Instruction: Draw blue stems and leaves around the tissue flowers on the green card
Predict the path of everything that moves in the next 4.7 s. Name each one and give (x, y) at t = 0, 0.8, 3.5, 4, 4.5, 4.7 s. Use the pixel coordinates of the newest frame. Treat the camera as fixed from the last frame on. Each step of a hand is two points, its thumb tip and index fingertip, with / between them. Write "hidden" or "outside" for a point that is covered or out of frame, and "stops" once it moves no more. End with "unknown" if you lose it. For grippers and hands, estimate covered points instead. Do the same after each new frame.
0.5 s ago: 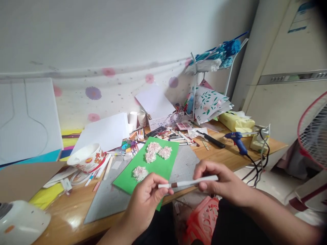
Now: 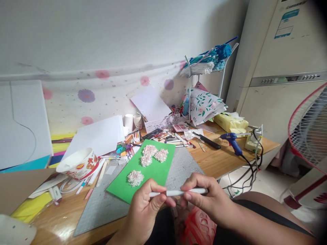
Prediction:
green card with tissue flowers: (144, 170) (146, 174) (167, 191) (161, 192) (152, 193) (149, 191)
white marker with blue ends: (84, 184) (84, 184) (84, 184) (88, 181) (94, 178) (140, 159)
left hand: (167, 194)/(165, 195) (133, 154)/(132, 153) (182, 235)/(180, 222) unknown
right hand: (185, 198)/(187, 195) (191, 145)/(189, 143) (165, 151)/(164, 151) (79, 196)/(81, 198) (98, 176)/(89, 179) (151, 164)/(148, 166)

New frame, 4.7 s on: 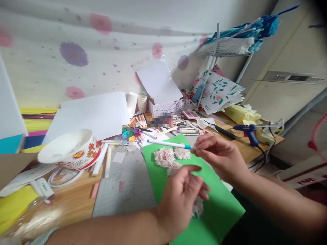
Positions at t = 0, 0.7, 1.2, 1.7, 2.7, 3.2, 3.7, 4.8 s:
green card with tissue flowers: (192, 184) (190, 169) (192, 170) (188, 173) (188, 172) (187, 171) (185, 171) (187, 173)
white marker with blue ends: (170, 144) (222, 166) (212, 147) (203, 151) (192, 130) (182, 132) (180, 130) (211, 158)
left hand: (201, 177)/(203, 175) (208, 182)/(198, 190) (200, 179)/(194, 183) (192, 182)/(189, 180) (189, 186)/(188, 180) (190, 189)/(187, 180) (193, 190)/(187, 181) (210, 231)/(206, 242)
right hand: (194, 152)/(196, 155) (209, 162)/(211, 171) (200, 152)/(203, 151) (194, 154)/(196, 154) (184, 128)/(185, 133) (174, 130)/(173, 130) (172, 130)/(173, 132) (205, 160)/(204, 164)

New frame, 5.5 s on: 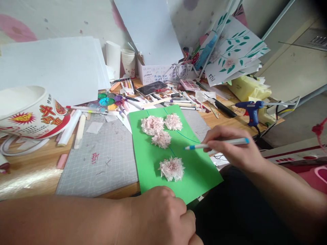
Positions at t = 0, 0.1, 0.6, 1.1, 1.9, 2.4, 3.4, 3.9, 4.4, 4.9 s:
green card with tissue flowers: (171, 150) (170, 149) (168, 134) (170, 129) (168, 127) (164, 128) (161, 125) stops
white marker with blue ends: (217, 144) (224, 142) (215, 144) (229, 141) (219, 113) (212, 122) (213, 132) (204, 139) (214, 156) (213, 137)
left hand: (181, 234)/outside (178, 236)/outside (191, 200)/(187, 198) (180, 188)/(179, 178) (178, 176)/(178, 176) (190, 184)/(199, 182) (173, 172)/(178, 175) (183, 182)/(172, 183) (180, 180)/(174, 180) (174, 172)/(169, 177)
right hand: (206, 142)/(206, 146) (215, 152)/(206, 145) (215, 147)/(209, 150) (226, 141)/(212, 143) (213, 112)/(208, 111) (205, 125)/(199, 118) (203, 130)/(201, 136) (194, 137)/(194, 142) (202, 155)/(208, 162) (194, 137)/(197, 141)

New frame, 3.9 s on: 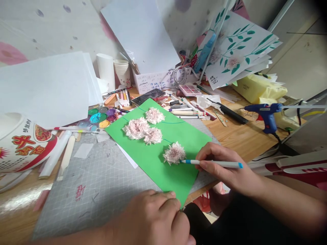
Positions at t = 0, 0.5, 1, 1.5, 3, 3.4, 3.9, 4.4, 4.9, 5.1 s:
white marker with blue ends: (213, 163) (231, 195) (225, 163) (221, 169) (237, 139) (223, 167) (231, 203) (229, 184) (223, 186) (224, 194)
left hand: (189, 229)/(175, 229) (185, 226)/(178, 224) (176, 213)/(170, 217) (184, 213)/(173, 218) (181, 213)/(173, 216) (182, 212)/(177, 215) (182, 218)/(174, 221) (182, 213)/(176, 218) (181, 213)/(177, 218) (181, 211)/(178, 215)
right hand: (199, 161)/(200, 166) (212, 193)/(222, 204) (200, 162)/(204, 166) (195, 165)/(202, 172) (213, 136)/(217, 138) (198, 164)/(205, 170) (202, 196)/(207, 204) (200, 177)/(204, 184) (196, 178)/(200, 186) (196, 185)/(199, 193)

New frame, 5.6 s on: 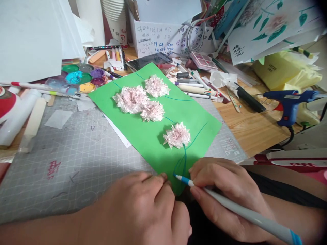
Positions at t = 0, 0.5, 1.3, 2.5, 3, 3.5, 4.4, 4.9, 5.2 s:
white marker with blue ends: (238, 209) (243, 182) (244, 205) (240, 196) (244, 192) (240, 207) (246, 199) (247, 196) (248, 188)
left hand: (178, 207)/(166, 218) (185, 220)/(168, 214) (184, 210)/(166, 217) (187, 218)/(168, 212) (183, 207)/(167, 217) (185, 211)/(165, 223) (187, 213)/(167, 221) (186, 208)/(167, 216) (187, 211)/(168, 219)
right hand: (197, 185)/(200, 198) (204, 166)/(207, 173) (200, 181)/(201, 188) (201, 174)/(201, 182) (202, 172)/(203, 180) (198, 183)/(199, 192) (203, 179)/(205, 188) (203, 177)/(205, 185) (205, 169)/(205, 175)

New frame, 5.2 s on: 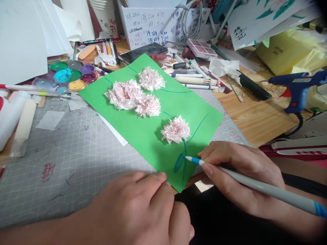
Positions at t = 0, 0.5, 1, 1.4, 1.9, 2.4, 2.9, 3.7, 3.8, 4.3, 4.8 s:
white marker with blue ends: (254, 184) (253, 188) (253, 192) (253, 207) (246, 213) (250, 205) (254, 193) (244, 197) (245, 200) (253, 203) (248, 163)
right hand: (205, 164)/(206, 171) (206, 165)/(207, 174) (204, 168)/(204, 175) (203, 177)/(204, 186) (202, 184)/(201, 195) (201, 177)/(204, 189) (206, 172)/(205, 181) (199, 175)/(202, 184) (198, 177)/(203, 189) (203, 179)/(204, 191) (202, 153)/(213, 160)

